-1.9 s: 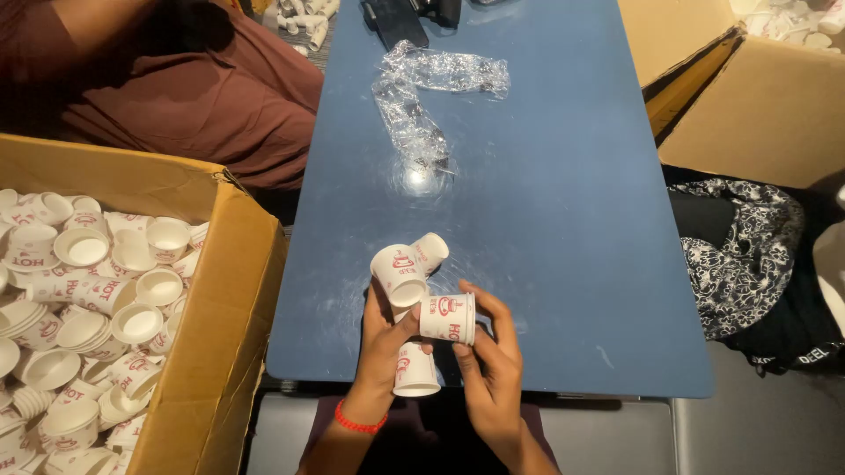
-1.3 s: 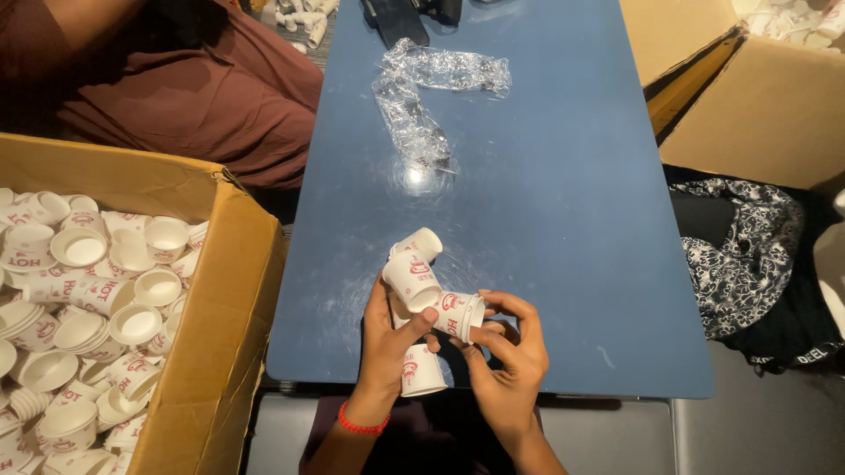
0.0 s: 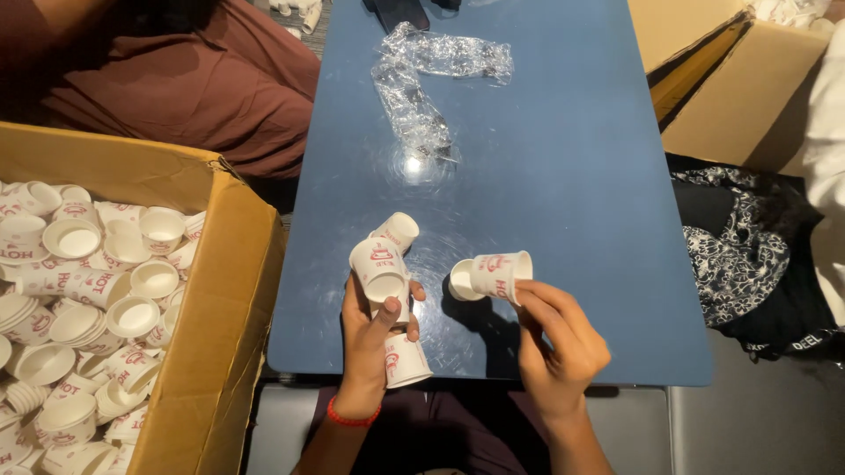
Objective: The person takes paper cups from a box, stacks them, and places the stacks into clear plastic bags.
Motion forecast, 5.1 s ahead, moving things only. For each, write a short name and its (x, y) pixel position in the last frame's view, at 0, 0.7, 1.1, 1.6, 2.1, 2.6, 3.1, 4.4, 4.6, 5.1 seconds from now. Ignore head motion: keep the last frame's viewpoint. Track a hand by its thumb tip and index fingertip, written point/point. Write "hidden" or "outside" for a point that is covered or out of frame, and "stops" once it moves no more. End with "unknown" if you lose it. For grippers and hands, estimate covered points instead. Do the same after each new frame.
small bunch of paper cups: (389, 293) (417, 347) (411, 337) (413, 320) (411, 315) (395, 301) (391, 300) (381, 289) (375, 279) (392, 287)
white printed paper cup: hidden (482, 288) (490, 297) (465, 309) (463, 302) (464, 319) (484, 273) hidden hidden hidden
white printed paper cup: (405, 362) (394, 413) (390, 405) (399, 388) (408, 374) (400, 362) (391, 360) (401, 357) (457, 340) (471, 274)
left hand: (398, 297)/(391, 261) (411, 376)/(439, 301) (405, 360)/(441, 287) (407, 332)/(437, 274) (414, 312)/(427, 258) (381, 286)/(403, 250) (359, 281)/(401, 247) (371, 286)/(392, 240) (367, 286)/(383, 240) (379, 299)/(396, 246)
right hand: (526, 304)/(522, 288) (518, 290)/(496, 248) (499, 324)/(501, 261) (475, 334)/(476, 330) (459, 329)/(465, 321) (452, 343)/(464, 337) (476, 295)/(481, 281) (405, 385)/(401, 371) (463, 359)/(452, 349) (486, 313)/(486, 297)

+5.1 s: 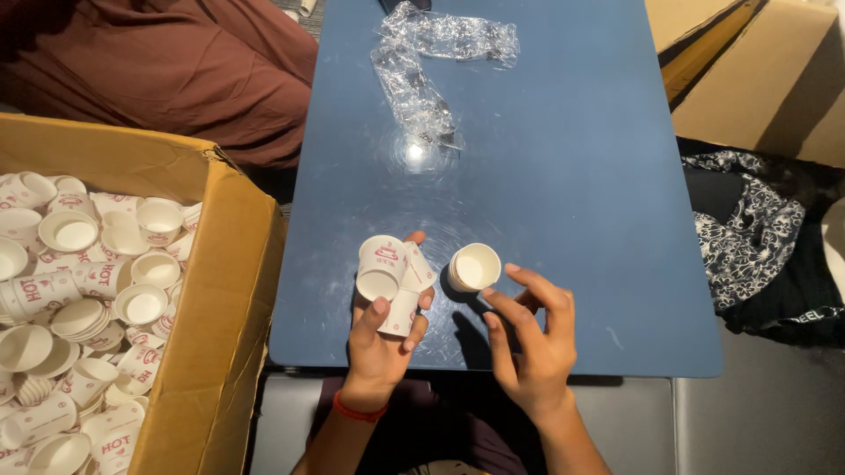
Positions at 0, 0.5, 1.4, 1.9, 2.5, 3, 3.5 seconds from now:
small bunch of paper cups: (393, 280) (448, 316) (406, 303) (412, 321) (438, 350) (484, 255) hidden
white printed paper cup: hidden hidden (408, 280) (537, 254) (478, 267) hidden hidden
left hand: (380, 293)/(397, 238) (482, 364)/(472, 292) (405, 311)/(393, 262) (429, 307)/(418, 265) (433, 346)/(414, 271) (320, 424)/(319, 396) (88, 403)/(60, 365)
right hand: (490, 306)/(490, 290) (501, 351)/(490, 295) (478, 317)/(481, 308) (551, 278)/(576, 250) (456, 370)/(452, 344) (511, 283)/(484, 258) (528, 310)/(527, 295)

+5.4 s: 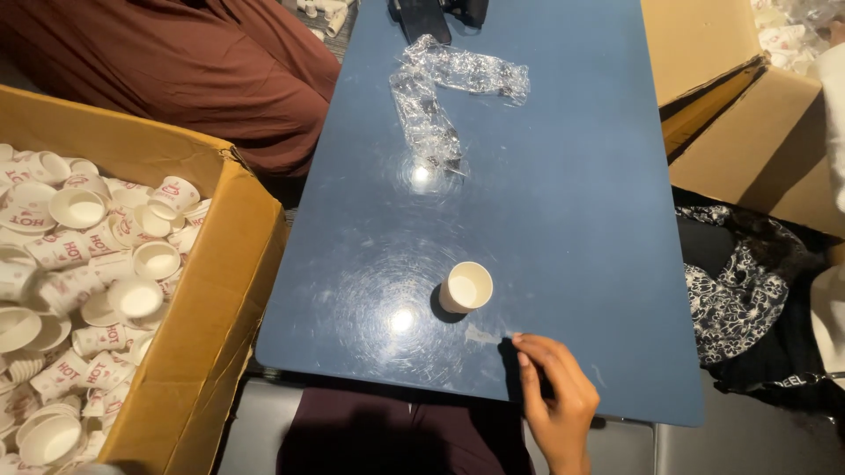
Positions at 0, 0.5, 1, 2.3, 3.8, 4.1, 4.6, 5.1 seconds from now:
large bunch of nested paper cups: hidden hidden (395, 388) (354, 309) (355, 312) (356, 311) (352, 307) (368, 310)
white printed paper cup: hidden hidden hidden hidden (418, 331) (433, 338) (484, 279) (481, 283)
right hand: (522, 351)/(519, 342) (440, 441)/(445, 393) (449, 413)/(470, 389) (506, 309)/(491, 301) (459, 346)/(465, 332) (439, 362)/(445, 352) (508, 306)/(489, 281) (420, 362)/(423, 337)

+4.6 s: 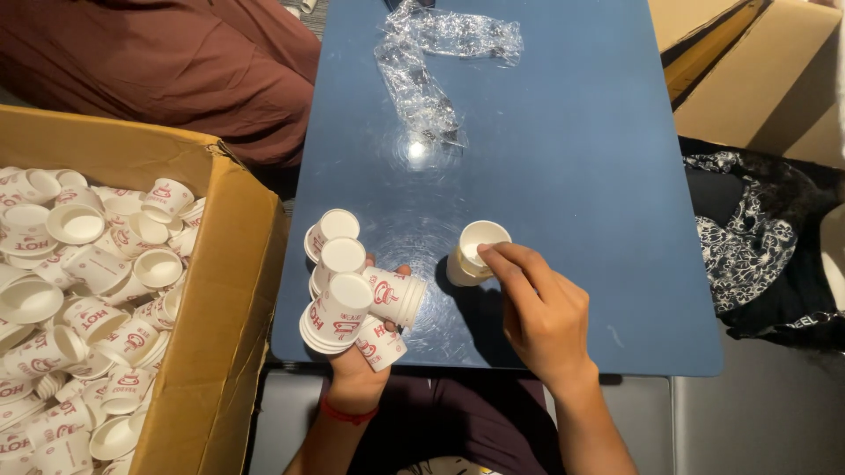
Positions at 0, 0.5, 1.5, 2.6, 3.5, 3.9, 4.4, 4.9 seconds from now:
large bunch of nested paper cups: (354, 290) (370, 292) (356, 291) (353, 290) (377, 295) (369, 294) stops
white printed paper cup: hidden hidden hidden (517, 230) (489, 254) (489, 254) (489, 254) (496, 152)
white printed paper cup: hidden hidden hidden (393, 294) (429, 297) (518, 242) (478, 252) hidden
left hand: (335, 292)/(361, 258) (346, 302)/(378, 271) (337, 295)/(368, 261) (344, 294)/(368, 265) (366, 300)/(376, 269) (352, 290)/(387, 268) stops
right hand: (510, 272)/(488, 249) (427, 338)/(428, 312) (488, 293)/(484, 274) (542, 267)/(530, 248) (425, 338)/(428, 315) (532, 275)/(534, 266) (537, 271)/(506, 238) (499, 173)/(488, 137)

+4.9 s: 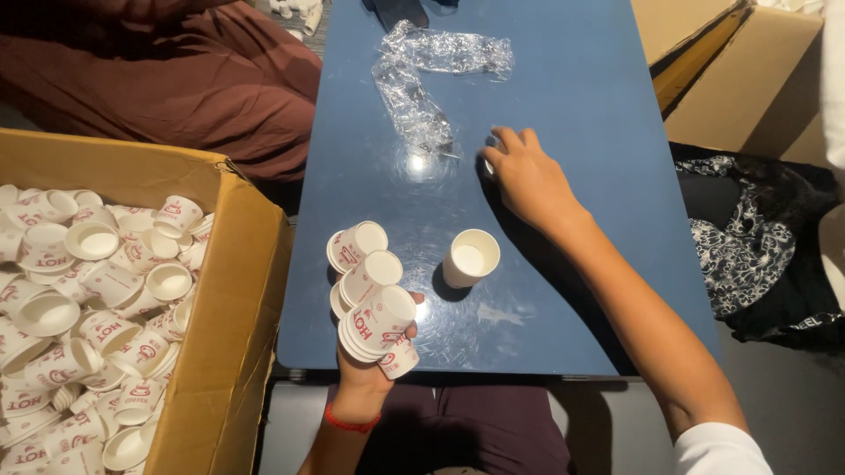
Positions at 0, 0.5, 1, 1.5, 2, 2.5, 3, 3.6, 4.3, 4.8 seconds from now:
large bunch of nested paper cups: (371, 298) (374, 301) (375, 301) (381, 303) (415, 304) (402, 309) (402, 306) (402, 303) (390, 298) (382, 293)
white printed paper cup: (491, 161) (539, 177) (495, 230) (478, 254) hidden hidden hidden hidden hidden hidden
white printed paper cup: hidden hidden hidden hidden hidden (446, 343) (454, 341) (459, 339) (461, 347) (524, 244)
left hand: (356, 296)/(388, 278) (356, 298)/(390, 281) (360, 303)/(387, 286) (355, 305)/(375, 276) (421, 330)/(403, 267) (371, 308)/(382, 271) (398, 324)/(388, 260) (410, 317)/(385, 260) (394, 308)/(373, 261) (378, 304)/(369, 262)
right hand: (494, 181)/(482, 147) (551, 168)/(546, 129) (491, 255)/(507, 241) (475, 289)/(480, 262) (434, 367)/(421, 363) (454, 364)/(443, 337) (466, 353)/(455, 339) (455, 360)/(454, 338) (448, 361)/(462, 352) (518, 269)/(522, 262)

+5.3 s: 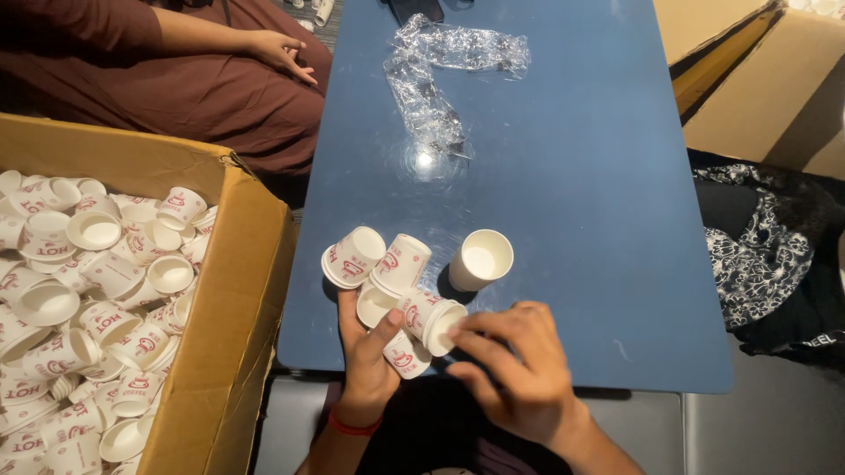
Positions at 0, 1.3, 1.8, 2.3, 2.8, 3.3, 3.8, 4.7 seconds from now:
large bunch of nested paper cups: (391, 293) (377, 290) (384, 294) (406, 316) (387, 314) (397, 311) (384, 303) (387, 305)
white printed paper cup: (433, 321) (502, 284) (487, 248) (488, 250) hidden hidden hidden hidden
white printed paper cup: hidden hidden hidden (444, 322) (543, 267) (445, 327) (518, 252) (494, 246)
white printed paper cup: hidden hidden hidden hidden hidden hidden (419, 311) (437, 325)
left hand: (399, 309)/(368, 254) (377, 294)/(370, 256) (385, 298)/(372, 258) (392, 322)/(406, 283) (361, 304)/(397, 286) (396, 319)/(390, 273) (381, 304)/(373, 270) (384, 306)/(383, 274)
right hand: (457, 353)/(464, 328) (525, 314)/(510, 295) (502, 282)/(487, 254) (459, 345)/(429, 325) (544, 290)/(534, 274) (458, 355)/(458, 333) (508, 281)/(515, 265) (454, 355)/(444, 337)

